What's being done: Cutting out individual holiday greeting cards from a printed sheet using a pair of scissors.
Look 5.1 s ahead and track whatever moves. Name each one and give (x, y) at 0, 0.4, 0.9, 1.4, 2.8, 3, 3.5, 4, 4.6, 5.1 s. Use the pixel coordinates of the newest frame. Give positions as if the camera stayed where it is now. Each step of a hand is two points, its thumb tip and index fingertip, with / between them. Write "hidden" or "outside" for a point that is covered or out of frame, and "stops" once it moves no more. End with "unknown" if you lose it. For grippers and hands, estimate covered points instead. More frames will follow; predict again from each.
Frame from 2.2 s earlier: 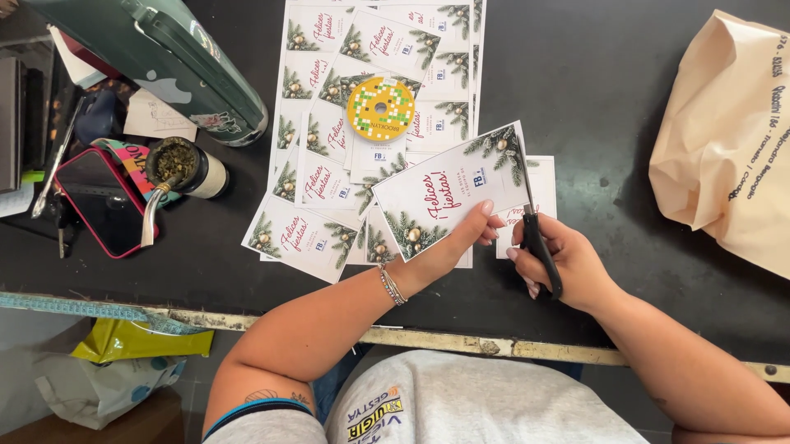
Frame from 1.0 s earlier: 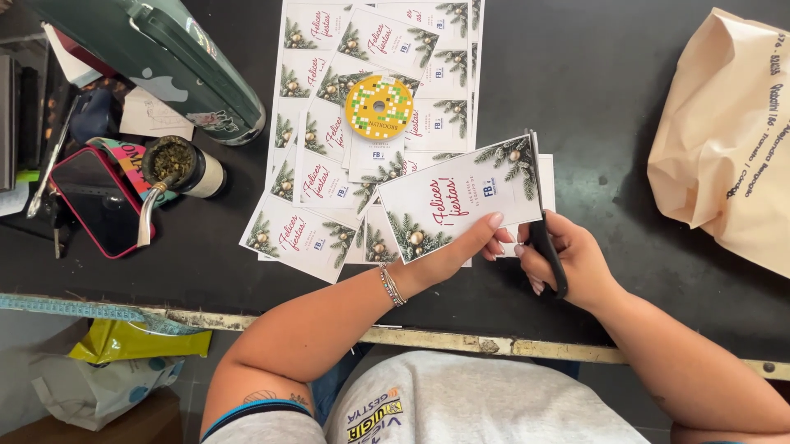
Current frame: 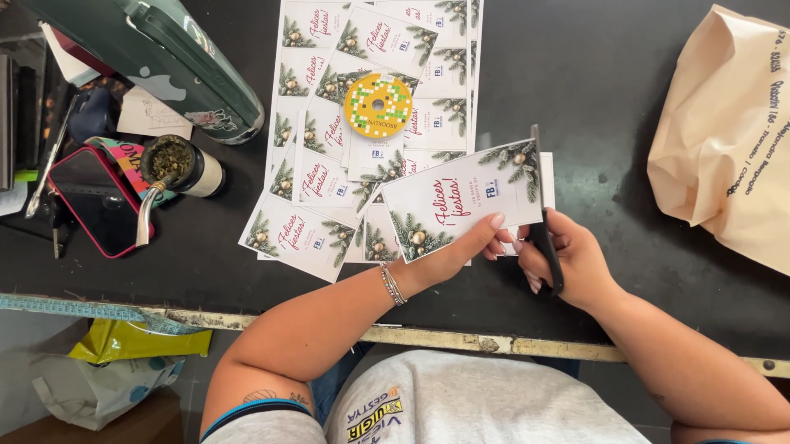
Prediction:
black-handled scissors: (543, 216) (570, 187) (534, 210) stops
holiday greeting card: (462, 197) (479, 189) (450, 125) (459, 133) stops
left hand: (502, 219)/(510, 237) (485, 212)/(483, 183) (457, 168)/(397, 123) (468, 178)/(465, 132) (469, 180)/(466, 135) stops
right hand: (517, 247)/(522, 239) (539, 224)/(544, 212) (518, 249)/(515, 233) (523, 252)/(519, 235) stops

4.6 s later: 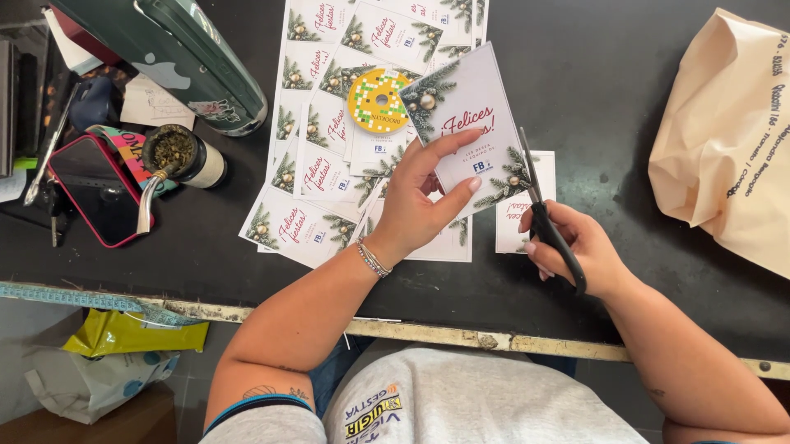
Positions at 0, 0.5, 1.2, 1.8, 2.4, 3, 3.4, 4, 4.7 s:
black-handled scissors: (538, 210) (539, 209) (538, 209) (538, 208) (538, 207) (545, 208) (545, 208) (546, 210) (554, 207)
holiday greeting card: (467, 131) (467, 131) (465, 131) (465, 131) (464, 130) (483, 141) (483, 141) (485, 143) (496, 156)
left hand: (477, 180)/(475, 132) (476, 181)/(473, 131) (475, 184)/(472, 132) (475, 185)/(471, 132) (475, 185)/(470, 131) (485, 204)/(484, 145) (485, 204)/(487, 146) (483, 206)/(484, 148) (492, 218)/(499, 159)

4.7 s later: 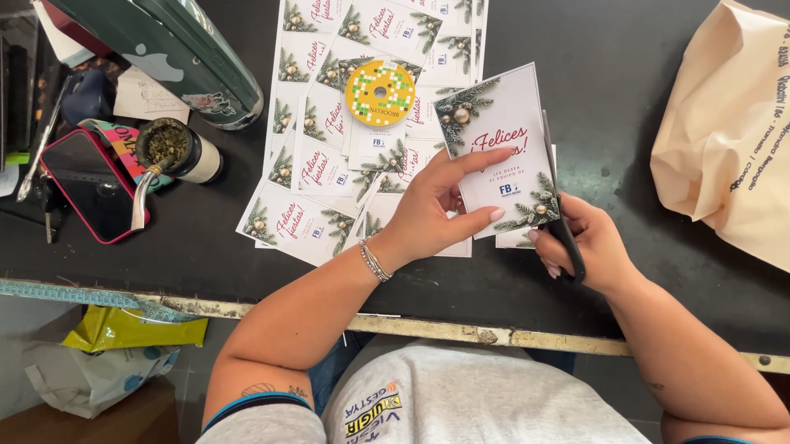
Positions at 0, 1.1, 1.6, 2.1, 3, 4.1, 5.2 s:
black-handled scissors: (555, 201) (561, 197) (560, 197) (567, 194) (574, 191) (640, 146) (573, 184)
holiday greeting card: (497, 149) (508, 162) (507, 162) (517, 174) (526, 186) (532, 225) (474, 195)
left hand: (493, 212)/(500, 152) (503, 222)/(510, 162) (501, 224)/(508, 164) (506, 232)/(517, 173) (514, 243)/(528, 186) (490, 261)/(542, 228) (499, 199)/(510, 232)
right hand: (531, 235)/(536, 229) (534, 237)/(537, 223) (529, 234)/(535, 223) (532, 234)/(538, 216) (531, 227)/(540, 211) (595, 175)/(594, 175) (527, 221)/(547, 202)

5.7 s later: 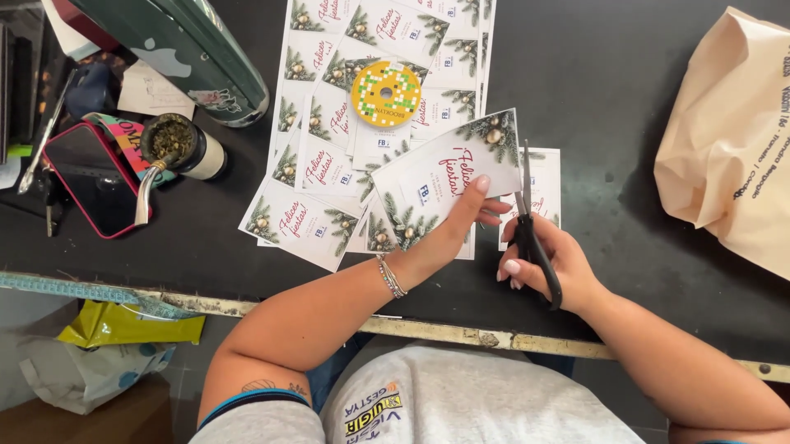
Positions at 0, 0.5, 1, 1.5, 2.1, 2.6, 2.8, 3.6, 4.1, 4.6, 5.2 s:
holiday greeting card: (449, 180) (449, 185) (449, 186) (449, 185) (452, 186) (453, 186) (454, 186) (454, 189) (454, 188) (450, 185) (463, 192)
left hand: (485, 183)/(505, 203) (507, 203)/(514, 201) (513, 196)/(520, 194) (516, 194)/(526, 194) (484, 181)/(492, 185) (418, 215)/(427, 215) (419, 222)/(428, 222) (428, 232)/(436, 233) (429, 239)/(436, 239) (502, 208)/(507, 212) (519, 212)/(522, 216)
right hand: (505, 264)/(504, 243) (504, 261)/(504, 241) (500, 262)/(504, 243) (499, 261)/(502, 242) (504, 256)/(504, 242) (508, 252)/(509, 244) (507, 251)/(508, 244) (506, 250)/(509, 245) stops

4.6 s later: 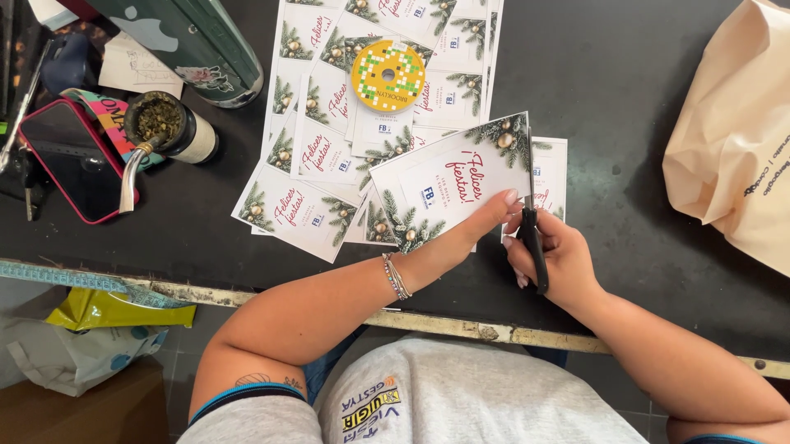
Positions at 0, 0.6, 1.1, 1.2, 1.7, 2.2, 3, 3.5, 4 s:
black-handled scissors: (531, 208) (541, 210) (541, 211) (542, 211) (540, 211) (580, 183) (611, 176) (547, 208) (529, 220)
holiday greeting card: (453, 179) (466, 187) (466, 190) (466, 190) (465, 189) (463, 183) (525, 163) (479, 111) (485, 114)
left hand: (507, 205)/(511, 209) (525, 210)/(527, 214) (535, 215)/(535, 213) (535, 217)/(535, 213) (528, 211)/(529, 210) (517, 212)/(519, 215) (524, 206)/(503, 128) (497, 181)/(492, 148) (503, 185)/(497, 165)
right hand: (505, 243)/(509, 237) (510, 242)/(516, 234) (511, 242)/(517, 236) (510, 242)/(517, 236) (509, 241)/(517, 237) (540, 214)/(547, 205) (545, 214)/(571, 199) (523, 251)/(522, 231) (509, 262)/(505, 246)

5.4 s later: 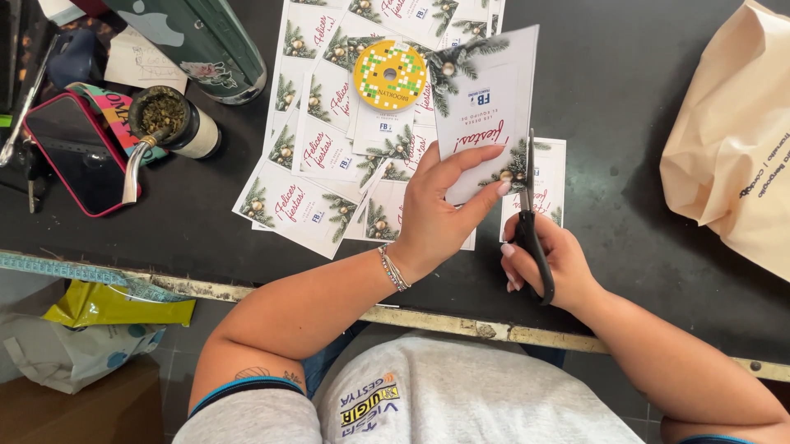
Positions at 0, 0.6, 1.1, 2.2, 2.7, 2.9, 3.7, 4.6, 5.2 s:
black-handled scissors: (527, 216) (527, 214) (527, 213) (539, 210) (539, 210) (539, 208) (548, 205) (547, 205) (559, 204)
holiday greeting card: (483, 113) (482, 113) (480, 113) (497, 132) (498, 133) (495, 132) (497, 162) (500, 165) (513, 184)
left hand: (502, 181)/(493, 143) (505, 181)/(494, 140) (505, 182)/(493, 142) (520, 204)/(509, 158) (520, 206)/(512, 160) (519, 205)/(510, 156) (500, 185)/(497, 143) (502, 186)/(500, 144) (515, 203)/(513, 160)
right hand: (507, 248)/(504, 245) (505, 247)/(505, 245) (505, 246)/(506, 242) (513, 238)/(514, 233) (512, 235)/(516, 231) (512, 237)/(516, 231) (519, 239)/(524, 233) stops

